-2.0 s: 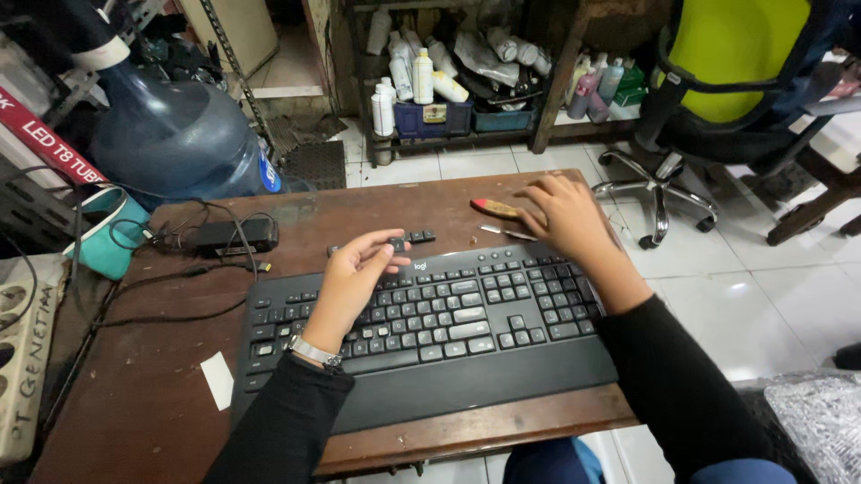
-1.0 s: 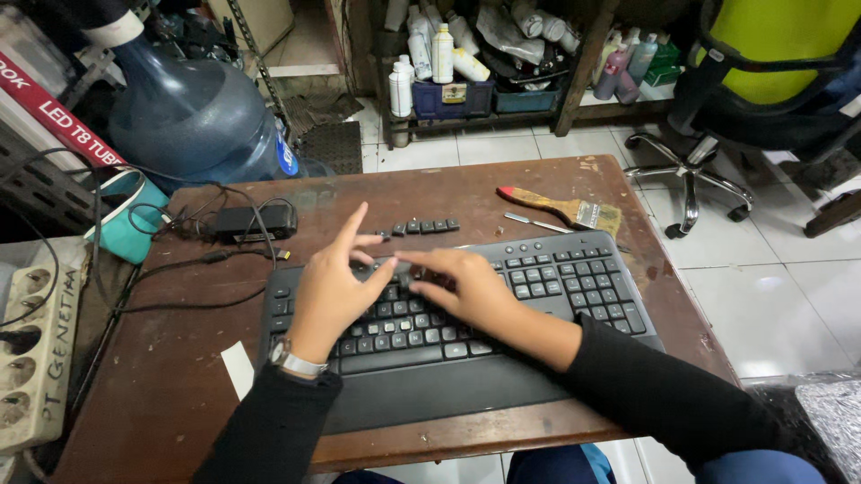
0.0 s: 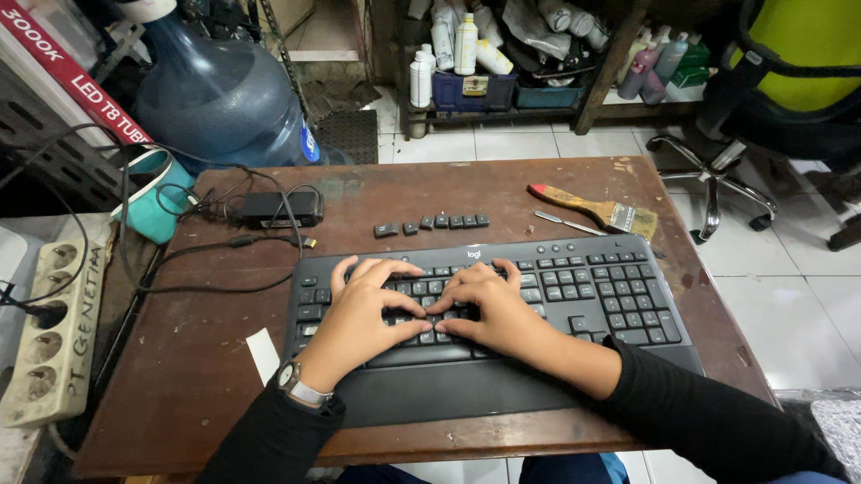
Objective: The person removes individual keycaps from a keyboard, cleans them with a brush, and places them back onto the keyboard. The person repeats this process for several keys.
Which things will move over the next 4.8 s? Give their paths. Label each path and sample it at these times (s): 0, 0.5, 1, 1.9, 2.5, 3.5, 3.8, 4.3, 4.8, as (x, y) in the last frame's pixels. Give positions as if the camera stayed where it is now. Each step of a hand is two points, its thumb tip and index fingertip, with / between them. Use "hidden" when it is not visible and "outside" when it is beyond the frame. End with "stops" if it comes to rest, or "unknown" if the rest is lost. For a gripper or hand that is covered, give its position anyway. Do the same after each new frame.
wooden paintbrush with red tip: (597, 210) (597, 210) (597, 210) (597, 210) (597, 210) (597, 210) (588, 204) (611, 281) (547, 264)
black keycap: (482, 219) (482, 219) (482, 219) (482, 219) (482, 219) (466, 242) (440, 257) (466, 260) (458, 255)
left hand: (423, 328)/(422, 320) (422, 321)/(422, 313) (423, 324)/(423, 314) (425, 324)/(421, 318) (424, 323)/(419, 314) (481, 257)/(479, 222) (435, 246)/(460, 242) (470, 272)/(467, 245) (467, 270)/(463, 238)
right hand: (437, 329)/(435, 313) (442, 327)/(437, 312) (440, 326)/(435, 311) (439, 325)/(443, 318) (432, 320)/(438, 310) (516, 226)/(528, 191) (591, 211)/(594, 202) (565, 289)/(577, 265) (507, 266)/(520, 259)

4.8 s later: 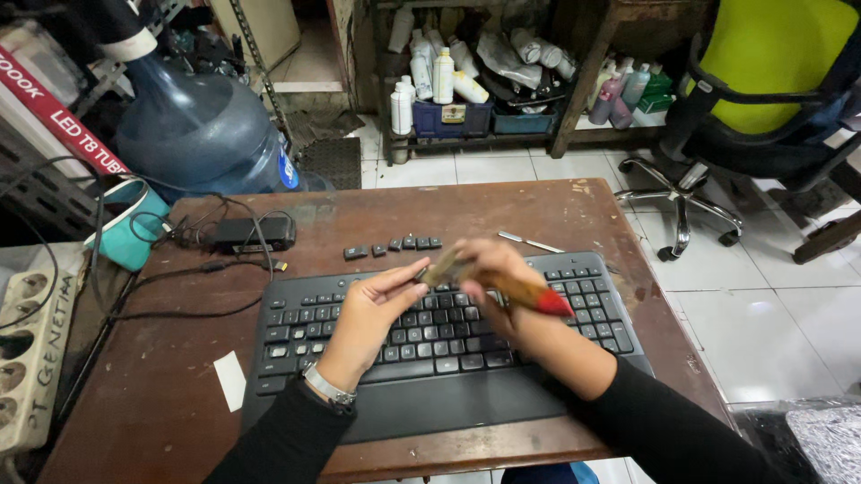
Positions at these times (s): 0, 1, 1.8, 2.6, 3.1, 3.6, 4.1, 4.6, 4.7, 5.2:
wooden paintbrush with red tip: (494, 281) (540, 275) (528, 285) (498, 311) (558, 195) (561, 230) stops
black keycap: (425, 276) (433, 284) (424, 288) (422, 279) (429, 288) (424, 284) (371, 321) (384, 337) stops
left hand: (427, 290)/(423, 259) (433, 295)/(432, 247) (437, 300)/(429, 270) (417, 284)/(420, 270) (431, 298)/(426, 270) (424, 293)/(422, 280) (351, 327)/(351, 313) (335, 318)/(337, 313) (335, 319)/(336, 313) (337, 299)/(339, 294)
right hand: (462, 285)/(474, 278) (500, 272)/(514, 268) (490, 291)/(499, 279) (452, 299)/(458, 297) (556, 210)/(568, 177) (461, 270)/(455, 241) (369, 337)/(364, 324) (376, 344)/(368, 331) (376, 346)/(374, 335) (383, 344)/(381, 338)

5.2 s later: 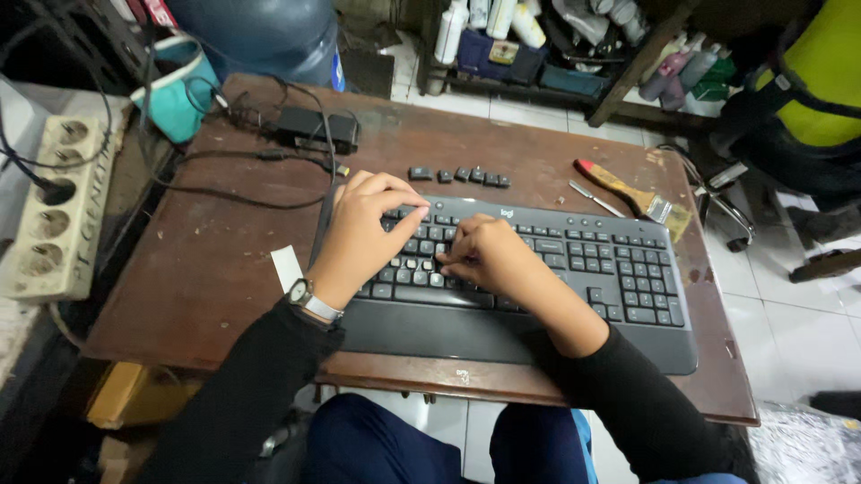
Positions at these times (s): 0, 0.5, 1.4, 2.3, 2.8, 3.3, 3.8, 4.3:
wooden paintbrush with red tip: (635, 196) (631, 195) (614, 195) (660, 175) (650, 203) (652, 188) (625, 184) (648, 195)
black keycap: (503, 181) (503, 181) (518, 188) (538, 177) (528, 182) (540, 191) (528, 195) (457, 234)
left hand: (422, 214)/(424, 210) (503, 194)/(506, 162) (522, 199)/(531, 176) (545, 188)/(549, 167) (532, 191)/(537, 171) (541, 201)/(542, 181) (529, 204)/(541, 181) (449, 245)/(459, 227)
right hand: (446, 271)/(445, 265) (622, 203)/(635, 186) (575, 193)/(588, 181) (618, 163)/(632, 160) (605, 195)/(615, 188) (608, 178)/(614, 172) (622, 182)/(633, 175) (467, 247)/(466, 224)

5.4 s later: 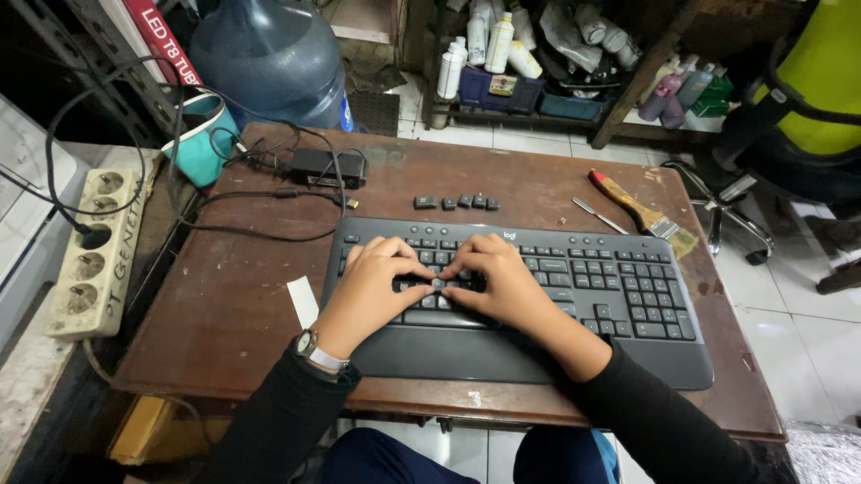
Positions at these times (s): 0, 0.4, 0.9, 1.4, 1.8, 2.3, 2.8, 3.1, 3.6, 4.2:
left hand: (426, 290)/(428, 281) (424, 292)/(426, 284) (427, 292)/(428, 284) (424, 289)/(428, 279) (428, 291)/(428, 281) (427, 289)/(430, 279) (429, 287)/(433, 279) (421, 272)/(425, 266) (427, 289)/(429, 281) (428, 293)/(428, 292)
right hand: (444, 294)/(446, 278) (442, 294)/(444, 283) (440, 299)/(444, 285) (437, 294)/(434, 283) (440, 293)/(445, 290) (441, 293)/(447, 292) (442, 290)/(447, 290) (447, 284)/(449, 278) (441, 291)/(447, 292) (440, 296)/(452, 304)

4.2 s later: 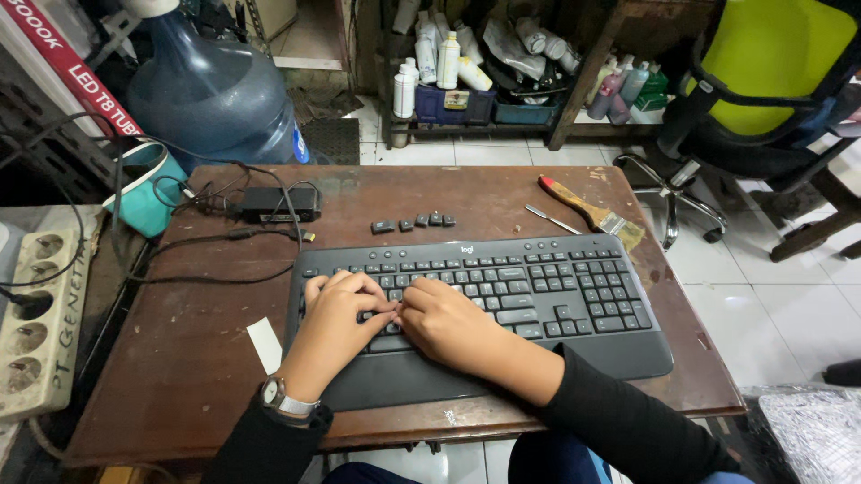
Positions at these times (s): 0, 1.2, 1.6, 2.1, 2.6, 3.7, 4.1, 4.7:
wooden paintbrush with red tip: (592, 212) (592, 212) (592, 212) (581, 209) (559, 206) (572, 211) (591, 199) (580, 211)
black keycap: (448, 221) (490, 220) (484, 236) (472, 232) (480, 255) (481, 249) (478, 244) (480, 252)
left hand: (391, 317)/(391, 316) (466, 224)/(462, 194) (490, 247)/(482, 226) (488, 243)/(478, 219) (492, 266)/(480, 248) (485, 258)/(481, 241) stops
right hand: (403, 319)/(416, 324) (491, 233)/(492, 206) (489, 254)/(486, 221) (581, 224)/(586, 212) (543, 212)/(539, 197) (539, 221)/(554, 208) (560, 209)/(569, 199) (543, 227)/(552, 214)

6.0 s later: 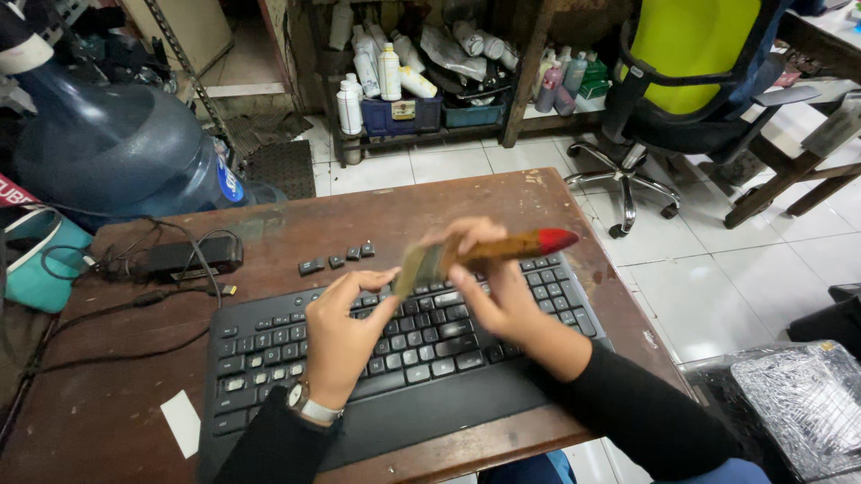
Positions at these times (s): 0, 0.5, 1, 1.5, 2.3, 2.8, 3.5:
wooden paintbrush with red tip: (482, 253) (496, 253) (536, 187) (536, 225) stops
black keycap: (398, 284) (394, 275) (379, 267) (390, 280) (310, 358) (308, 348) hidden
left hand: (398, 296)/(390, 283) (394, 284)/(387, 276) (381, 273)/(383, 256) (382, 285)/(383, 255) (276, 337)/(282, 322) (287, 349)/(288, 341) (291, 379)/(291, 375)
right hand: (456, 267)/(459, 252) (465, 267)/(478, 256) (535, 203)/(549, 193) (404, 298)/(392, 271) (315, 366)/(309, 350) (320, 361)/(324, 356) (307, 346)/(309, 346)

